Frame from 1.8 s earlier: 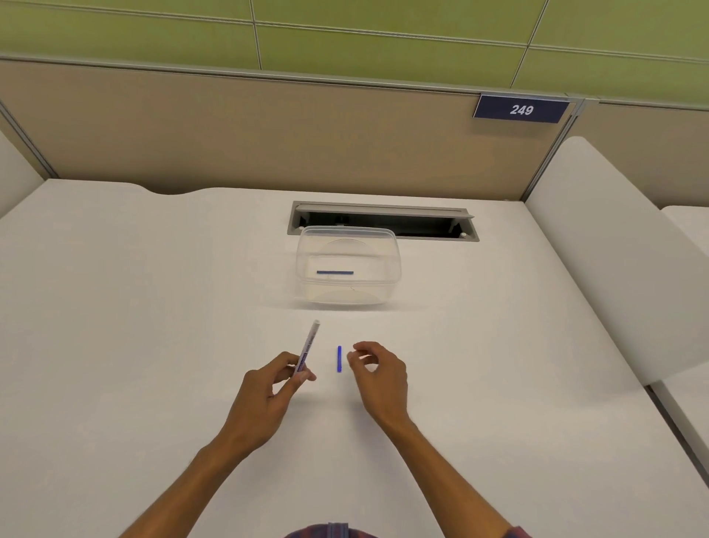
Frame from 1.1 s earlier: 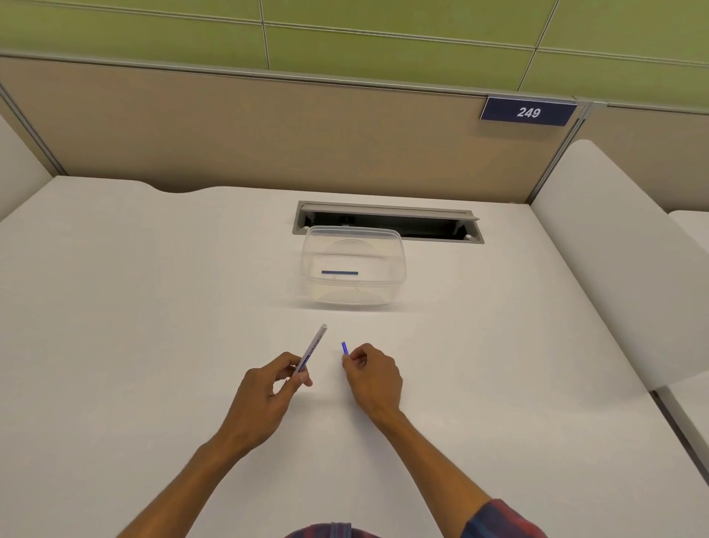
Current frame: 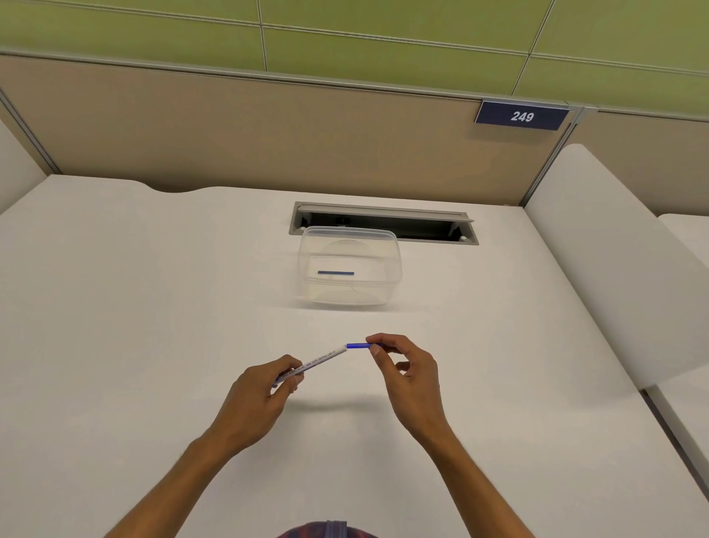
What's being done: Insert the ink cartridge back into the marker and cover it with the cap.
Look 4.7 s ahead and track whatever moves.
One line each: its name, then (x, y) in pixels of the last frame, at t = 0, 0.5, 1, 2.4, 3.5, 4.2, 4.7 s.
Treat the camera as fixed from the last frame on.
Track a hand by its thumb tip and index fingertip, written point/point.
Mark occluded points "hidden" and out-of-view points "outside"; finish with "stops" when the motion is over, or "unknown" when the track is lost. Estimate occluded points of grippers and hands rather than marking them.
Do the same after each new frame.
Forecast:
white marker with blue cap: (307, 367) (307, 367) (308, 365) (325, 370) stops
small blue marker end plug: (359, 346) (360, 348) (363, 348) (371, 364) hidden hidden hidden
left hand: (294, 377)/(299, 383) (295, 374)/(298, 381) (295, 374)/(299, 380) (311, 368)/(311, 381) (311, 367)/(315, 369) stops
right hand: (377, 347)/(369, 343) (379, 348)/(369, 343) (380, 348)/(372, 345) (373, 345)/(378, 381) (371, 353)/(375, 393) (371, 359)/(370, 377) (369, 356)/(378, 390)

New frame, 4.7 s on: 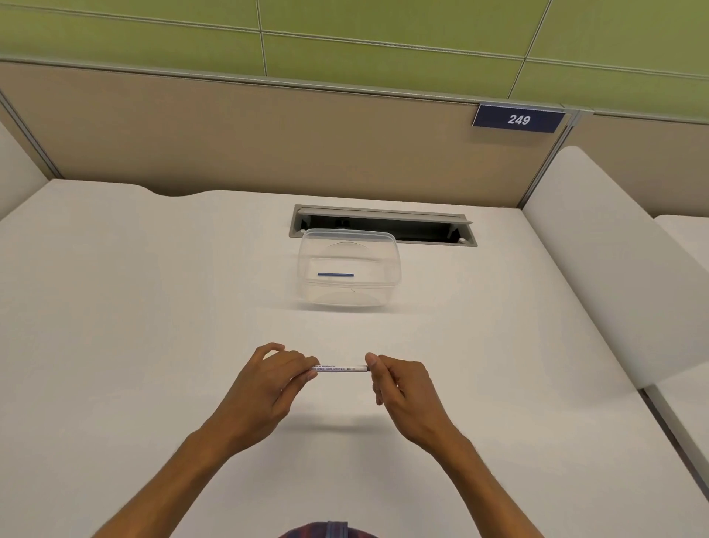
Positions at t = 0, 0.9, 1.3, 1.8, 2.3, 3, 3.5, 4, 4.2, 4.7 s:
white marker with blue cap: (328, 368) (329, 370) (326, 359) (326, 360) (327, 355) (324, 353) (318, 353) stops
left hand: (309, 369)/(317, 367) (312, 370)/(317, 371) (312, 362)/(316, 366) (315, 361)/(309, 372) (316, 356)/(310, 359) (312, 352)/(307, 354) (307, 354)/(303, 359) (309, 350)/(305, 355) (308, 347)/(299, 345) (306, 348)/(302, 355)
right hand: (369, 356)/(378, 390) (372, 356)/(383, 388) (370, 348)/(375, 379) (373, 352)/(374, 368) (372, 342)/(385, 381) (372, 343)/(379, 375) (364, 349)/(362, 363) (368, 344)/(376, 372) (367, 339)/(382, 374) (367, 342)/(370, 360)

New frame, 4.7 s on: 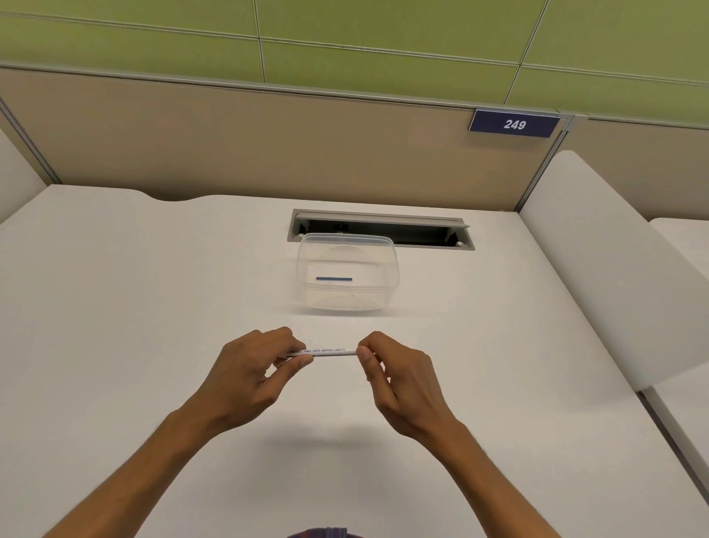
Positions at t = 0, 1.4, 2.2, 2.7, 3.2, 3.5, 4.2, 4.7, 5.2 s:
white marker with blue cap: (317, 353) (318, 351) (318, 354) (317, 351) (320, 354) (322, 350) (340, 359) (345, 363) (354, 363)
left hand: (305, 352)/(300, 360) (304, 349)/(295, 350) (308, 355)/(305, 358) (312, 357)/(312, 361) (311, 354)/(305, 366) (314, 351)/(306, 354) (336, 370)/(344, 381) (342, 377)/(348, 387) (348, 387)/(342, 371)
right hand: (365, 346)/(369, 364) (364, 337)/(374, 372) (363, 337)/(373, 367) (362, 335)/(374, 365) (362, 337)/(373, 366) (365, 332)/(375, 367) (363, 318)/(354, 318) (367, 309)/(350, 341) (365, 316)/(373, 347)

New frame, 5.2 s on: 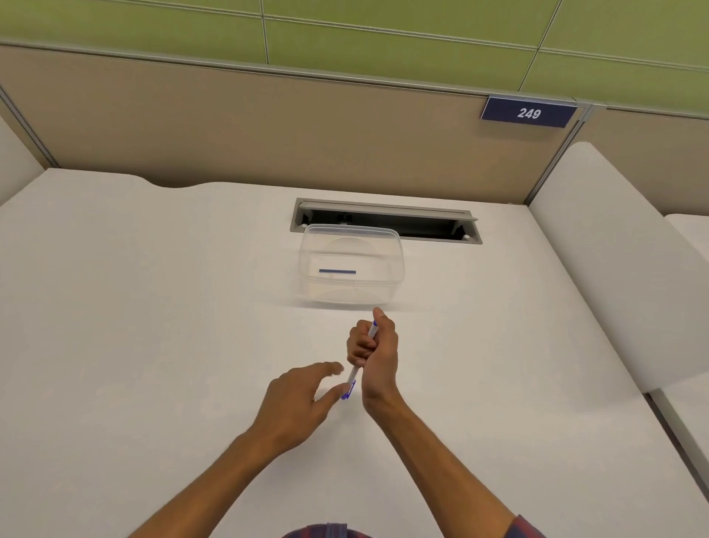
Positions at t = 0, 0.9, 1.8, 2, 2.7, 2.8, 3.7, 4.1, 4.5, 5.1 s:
white marker with blue cap: (358, 362) hidden hidden hidden hidden hidden (361, 355) (370, 343) (368, 367) (355, 375)
small blue marker end plug: (376, 323) hidden hidden hidden hidden hidden (387, 322) (402, 349) hidden hidden
left hand: (351, 385)/(345, 368) (301, 390)/(289, 355) stops
right hand: (370, 313)/(378, 346) (376, 314)/(375, 351) (371, 317)/(370, 348) (369, 316)/(368, 347) (367, 319)/(366, 347) (367, 320)/(365, 348) (381, 324)/(362, 336) (383, 342)/(376, 345) (370, 376)/(371, 374) (356, 384)/(361, 386)

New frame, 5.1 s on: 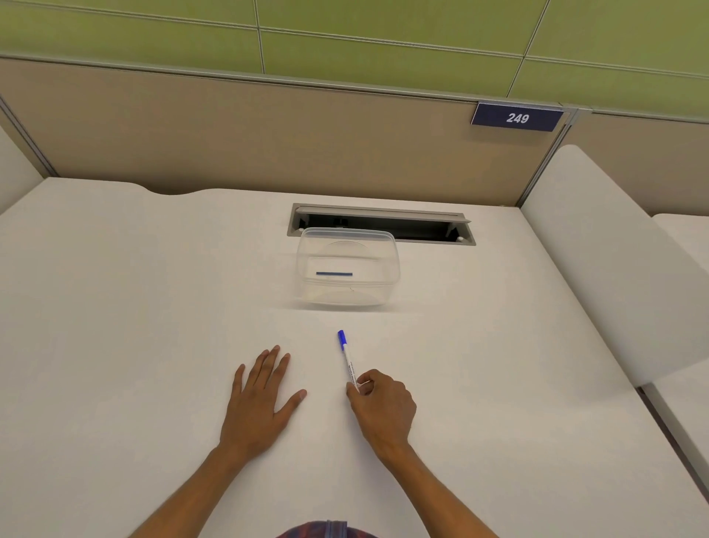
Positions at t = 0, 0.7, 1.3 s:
right hand: (354, 383)/(358, 385) (342, 376)/(355, 387) (339, 374)/(350, 389)

